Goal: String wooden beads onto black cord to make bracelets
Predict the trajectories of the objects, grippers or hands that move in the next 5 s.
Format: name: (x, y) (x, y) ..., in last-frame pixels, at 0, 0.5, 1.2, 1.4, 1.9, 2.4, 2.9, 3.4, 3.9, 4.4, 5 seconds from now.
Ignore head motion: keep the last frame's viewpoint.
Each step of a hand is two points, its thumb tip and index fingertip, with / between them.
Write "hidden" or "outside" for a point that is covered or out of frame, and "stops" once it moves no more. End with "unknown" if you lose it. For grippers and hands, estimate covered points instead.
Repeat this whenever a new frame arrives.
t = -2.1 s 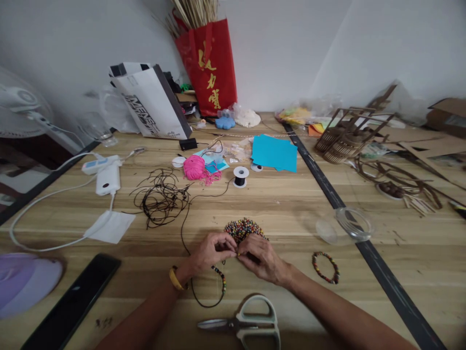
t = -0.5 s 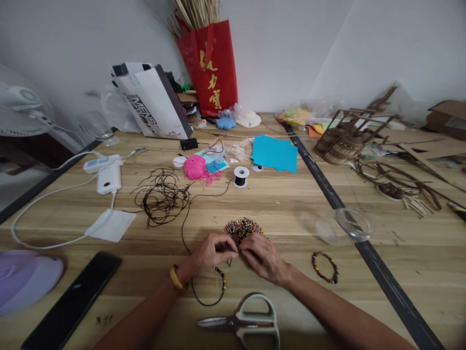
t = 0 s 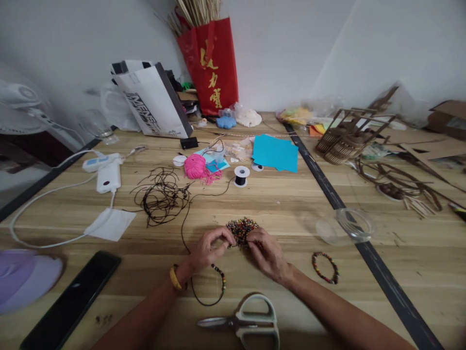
left hand: (231, 244)/(233, 248) (238, 252)/(239, 250) (233, 239)/(229, 242) (232, 239)/(229, 242) (231, 239)/(229, 241) (233, 241)/(231, 246) (234, 242)/(232, 246) (233, 242)/(232, 245) (234, 245)/(234, 247) (235, 249)/(237, 250) (235, 249)/(238, 251)
right hand: (252, 244)/(246, 244) (247, 253)/(240, 253) (259, 233)/(256, 235) (256, 235)/(252, 235) (249, 244)/(245, 242) (247, 242)/(244, 241) (247, 241)/(245, 242) (247, 241)/(246, 242) (247, 245)/(243, 244) (245, 249)/(240, 249) (244, 250)/(240, 249)

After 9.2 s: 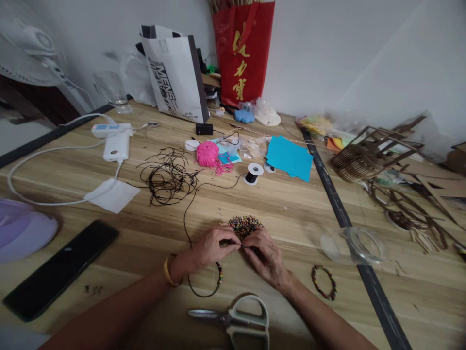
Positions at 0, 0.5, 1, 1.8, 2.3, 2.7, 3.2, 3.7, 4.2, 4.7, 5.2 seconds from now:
left hand: (240, 246)/(241, 248) (240, 247)/(241, 250) (241, 246)/(241, 248) (241, 246)/(241, 249) (241, 247)/(241, 250) (239, 245)/(242, 248) (238, 247)/(240, 247) (239, 245)/(241, 245) (236, 234)/(240, 236) (244, 254)/(243, 249) (243, 256)/(242, 256)
right hand: (247, 249)/(243, 248) (247, 250)/(242, 248) (248, 249)/(244, 248) (248, 250)/(242, 248) (247, 251)/(241, 248) (247, 250)/(241, 248) (246, 251)/(242, 249) (247, 253)/(244, 253) (256, 258)/(246, 257) (253, 257)/(244, 253) (248, 258)/(244, 255)

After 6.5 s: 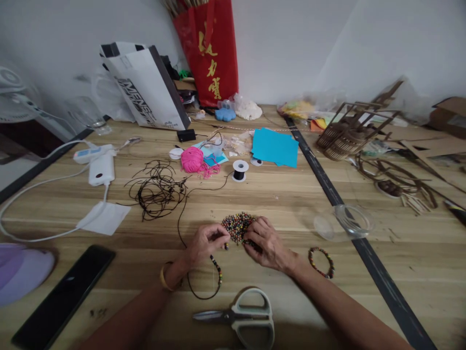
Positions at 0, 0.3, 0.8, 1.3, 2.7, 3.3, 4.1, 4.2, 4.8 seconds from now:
left hand: (231, 238)/(228, 241) (232, 239)/(229, 241) (233, 240)/(229, 240) (233, 245)/(232, 246) (232, 246)/(233, 247) stops

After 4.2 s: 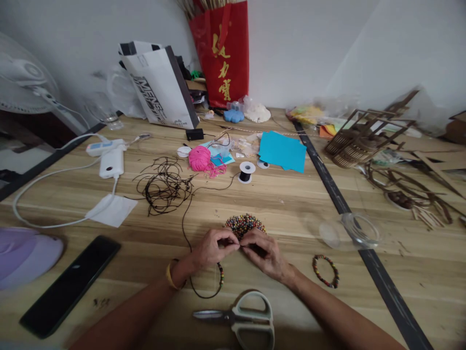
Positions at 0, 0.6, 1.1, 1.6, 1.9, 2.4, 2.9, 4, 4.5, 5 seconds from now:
left hand: (237, 247)/(238, 248) (239, 247)/(239, 249) (240, 247)/(239, 249) (238, 249)/(239, 248) (238, 249)/(238, 249) (239, 247)/(238, 249) (240, 249)/(240, 250) (234, 233)/(238, 237) (241, 252)/(241, 251) (240, 250)/(239, 251)

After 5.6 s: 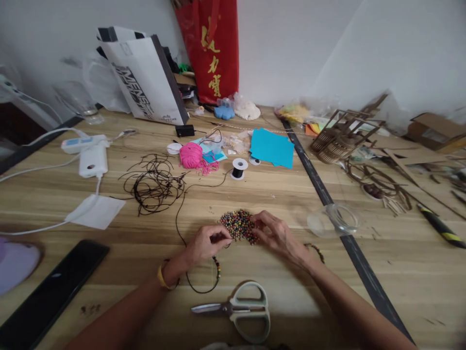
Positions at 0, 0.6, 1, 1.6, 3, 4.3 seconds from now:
small reddish wooden bead: hidden hidden (238, 251) hidden (235, 236) (235, 236)
right hand: (255, 230)/(253, 226) (254, 244)/(253, 242) (250, 241)/(249, 241) (241, 261)/(238, 267) (239, 238)/(235, 238) (238, 239)/(234, 239)

